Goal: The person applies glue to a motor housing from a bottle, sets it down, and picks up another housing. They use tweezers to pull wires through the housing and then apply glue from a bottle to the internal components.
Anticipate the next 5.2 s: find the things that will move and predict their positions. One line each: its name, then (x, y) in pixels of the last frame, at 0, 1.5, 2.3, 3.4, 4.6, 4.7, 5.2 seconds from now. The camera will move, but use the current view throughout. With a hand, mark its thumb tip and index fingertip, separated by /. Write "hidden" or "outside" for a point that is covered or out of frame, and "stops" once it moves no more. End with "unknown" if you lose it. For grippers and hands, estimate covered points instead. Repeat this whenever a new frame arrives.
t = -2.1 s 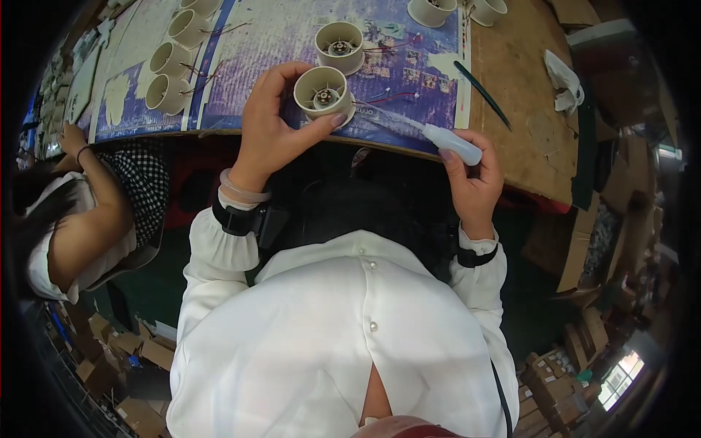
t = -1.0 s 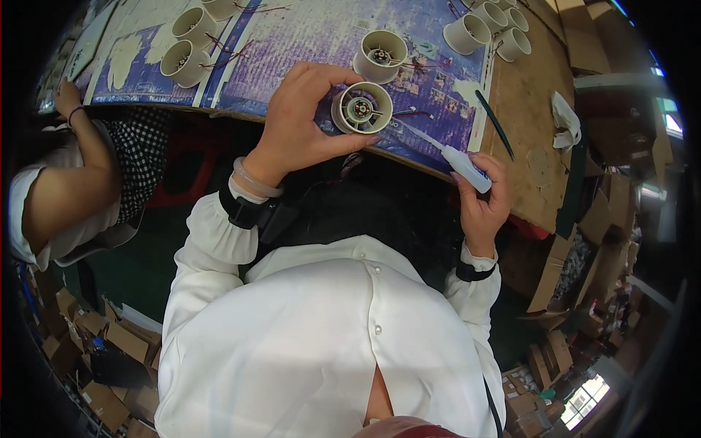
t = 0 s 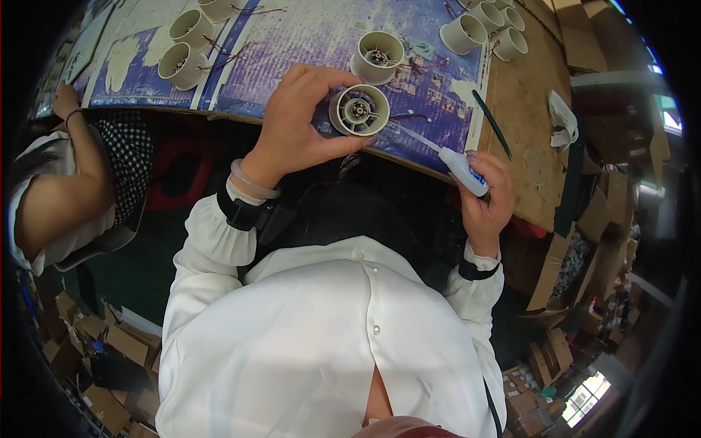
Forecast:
small white glue bottle: (462, 172) (460, 170) (500, 170) (559, 177) (537, 151) stops
cream motor housing with wires: (359, 111) (357, 109) (357, 107) hidden (244, 55) stops
cream motor housing with wires: (378, 57) (378, 57) (378, 57) (349, 35) (272, 19) stops
left hand: (360, 136)/(356, 86) (365, 137)/(352, 84) (361, 131)/(351, 83) (367, 69)/(379, 44) (380, 112)/(391, 71) (383, 112)/(391, 73) (366, 116)/(372, 79)
right hand: (453, 171)/(471, 159) (450, 172)/(467, 159) (489, 177)/(498, 161) (550, 181)/(545, 162) (538, 166)/(552, 162) (546, 171)/(562, 167) (420, 43)/(441, 14)

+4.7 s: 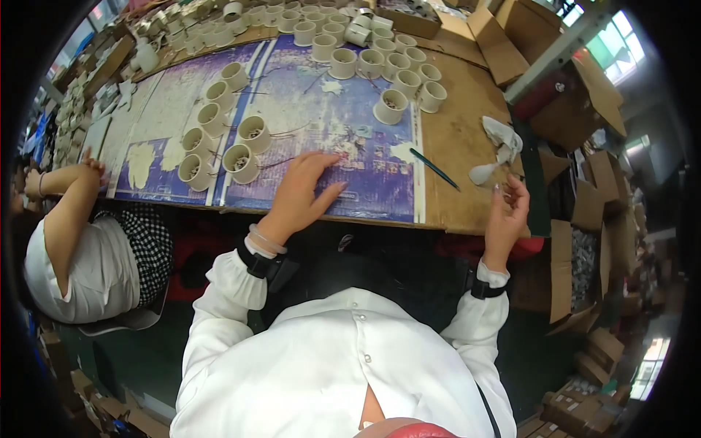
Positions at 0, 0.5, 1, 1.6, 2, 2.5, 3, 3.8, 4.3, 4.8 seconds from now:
cream motor housing with wires: (240, 163) (240, 163) (240, 163) (240, 163) (240, 163) (240, 163) (240, 163) (200, 155) hidden hidden
cream motor housing with wires: (254, 134) (254, 134) (254, 134) (254, 134) (254, 134) (254, 134) (254, 134) (211, 117) hidden hidden
cream motor housing with wires: (194, 172) (194, 172) (196, 167) (168, 158) (152, 152) stops
cream motor housing with wires: (198, 143) (198, 143) (195, 142) (169, 132) (158, 127) stops
cream motor housing with wires: (212, 118) (212, 118) (212, 118) (212, 118) (203, 128) (192, 140) (183, 151) (170, 150) stops
cream motor housing with wires: (219, 95) (219, 95) (219, 95) (219, 95) (209, 102) (197, 109) (183, 121) stops
cream motor housing with wires: (234, 76) (234, 76) (234, 76) (234, 76) (237, 76) (201, 87) (189, 97) stops
left hand: (342, 187)/(340, 156) (330, 193)/(328, 165) (209, 151)/(202, 134) (175, 132)/(170, 117) (237, 90)/(238, 69) (210, 113)/(214, 93) (187, 122)/(191, 106) (219, 137)/(229, 106) (242, 120)/(236, 82) (333, 55)/(331, 37)
right hand: (493, 184)/(506, 174) (354, 128)/(361, 101) (359, 154)/(359, 128) (367, 179)/(366, 158) (370, 190)/(368, 172) (383, 197)/(381, 181) (384, 202)/(381, 188) (392, 211)/(389, 198) (413, 199)/(410, 189) (413, 200)/(412, 192)

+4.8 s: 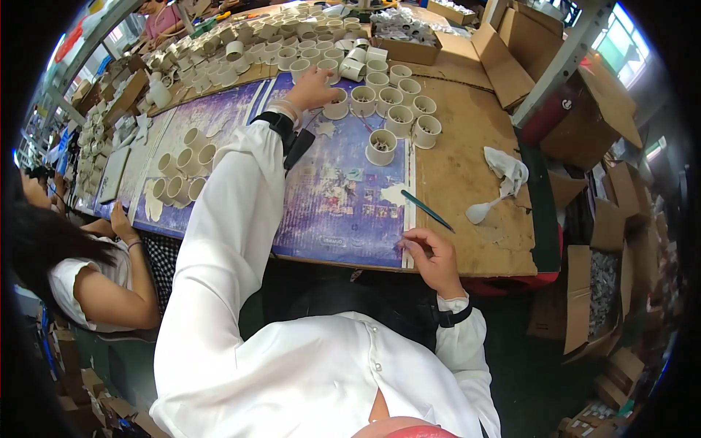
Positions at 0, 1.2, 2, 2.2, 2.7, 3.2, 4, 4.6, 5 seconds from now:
cream motor housing with wires: (335, 103) (350, 132) stops
cream motor housing with wires: (314, 89) (332, 111) stops
cream motor housing with wires: hidden (323, 47) (347, 205) (339, 207) (318, 200) (317, 212) (304, 186) (307, 187) (315, 185)
left hand: (333, 93)/(332, 73) (303, 50)/(312, 44) (287, 216)/(317, 210) (292, 231)/(314, 223) (320, 217)/(318, 171) (325, 230)/(318, 183) (294, 162)/(310, 163) (290, 162)/(314, 166) (293, 162)/(316, 165)
right hand: (407, 244)/(406, 236) (411, 244)/(410, 241) (341, 221)/(350, 177) (343, 222)/(334, 184) (343, 215)/(340, 178) (358, 216)/(352, 196) (341, 190)/(336, 178) (343, 173)/(343, 166) (337, 176)/(345, 141)

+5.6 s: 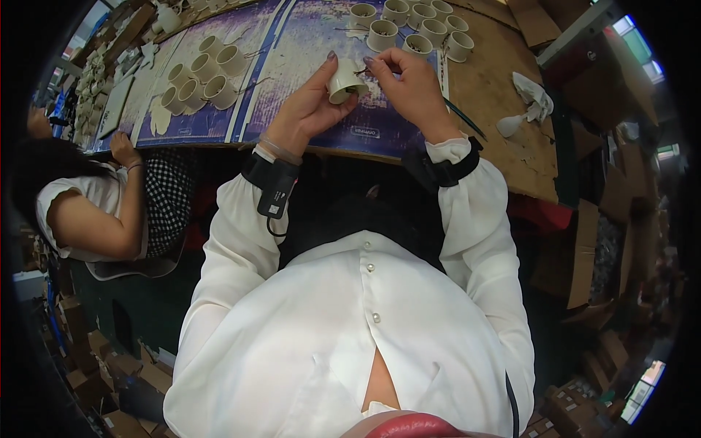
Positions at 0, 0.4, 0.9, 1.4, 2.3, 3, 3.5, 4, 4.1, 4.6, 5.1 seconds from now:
cream motor housing with wires: (346, 82) (347, 83) (341, 74) (340, 67) (341, 65) (334, 72) (344, 85) (349, 88) (351, 90) (346, 88) (348, 97)
left hand: (328, 58)/(347, 64) (328, 61)/(347, 65) (308, 54)/(347, 56) (307, 51)/(347, 51) (308, 51)/(352, 53) (318, 67)/(332, 48) (354, 108)/(344, 55) (357, 113)/(349, 61) (358, 115)/(350, 63) (357, 111)/(347, 62) (359, 119)/(349, 69)
right hand: (371, 63)/(374, 63) (372, 66)/(377, 62) (357, 85)/(363, 75) (360, 76)/(367, 70) (362, 76)/(366, 69) (372, 94)/(380, 87) (379, 113)/(388, 95) (382, 108)/(379, 105) (381, 111)/(377, 110) (377, 108)/(375, 95) (378, 109)/(378, 101)

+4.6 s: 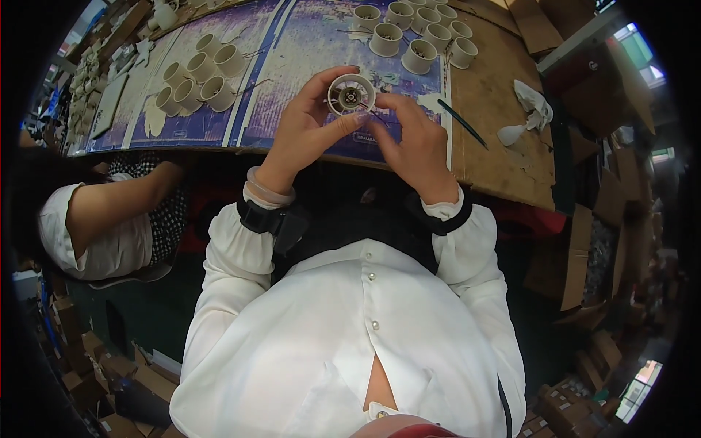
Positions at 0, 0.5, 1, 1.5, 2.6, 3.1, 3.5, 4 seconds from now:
cream motor housing with wires: (352, 95) (353, 104) (345, 102) (347, 104) (340, 102) (338, 107) (340, 109) (334, 112)
left hand: (363, 121)/(353, 69) (364, 129)/(355, 75) (339, 103)/(348, 85) (340, 107)/(349, 87) (341, 108)/(338, 83) (333, 104)/(344, 91) (353, 122)/(350, 91) (351, 118)/(345, 98)
right hand: (382, 116)/(381, 104) (383, 118)/(383, 110) (382, 110)/(384, 99) (379, 116)/(378, 102) (377, 115)/(376, 102) (376, 124)/(372, 115) (374, 130)/(370, 121) (372, 133)/(368, 127)

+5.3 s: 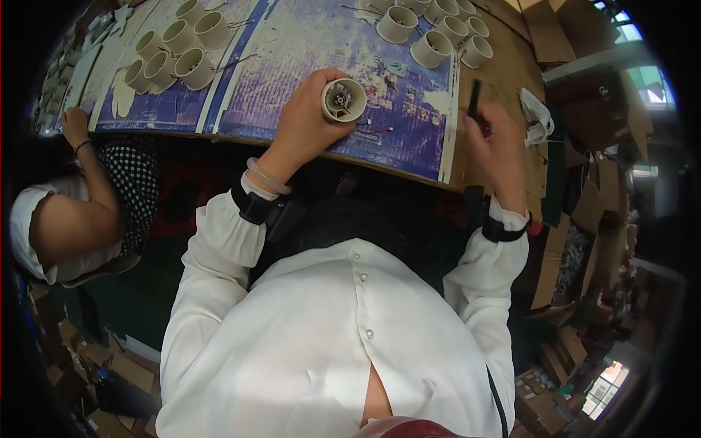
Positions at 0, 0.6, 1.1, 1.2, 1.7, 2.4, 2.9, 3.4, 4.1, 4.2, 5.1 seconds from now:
dark green tweezers: (473, 104) (405, 77) (388, 74) (389, 75) (394, 78) (402, 80) (444, 33) (457, 32) (486, 49) (475, 47) (466, 52)
cream motor housing with wires: (344, 100) (342, 95) (341, 93) (342, 94) (340, 93) (343, 96) (332, 99) (345, 75) (370, 36) (369, 39) (367, 49)
left hand: (353, 120)/(343, 80) (356, 115)/(341, 79) (356, 115)/(342, 79) (356, 115)/(341, 79) (354, 112)/(338, 78) (355, 111)/(338, 80) (351, 117)/(333, 83) (364, 101)/(358, 62) (388, 63)/(379, 26) (386, 66)/(379, 29) (394, 76)/(391, 35)
right hand: (468, 119)/(468, 110) (377, 87)/(384, 74) (362, 87)/(372, 74) (362, 88)/(372, 76) (363, 91)/(373, 78) (368, 87)/(378, 78) (407, 41)/(414, 29) (429, 26)/(428, 24) (481, 47)/(464, 35) (478, 50)/(461, 36) (458, 50)/(451, 40)

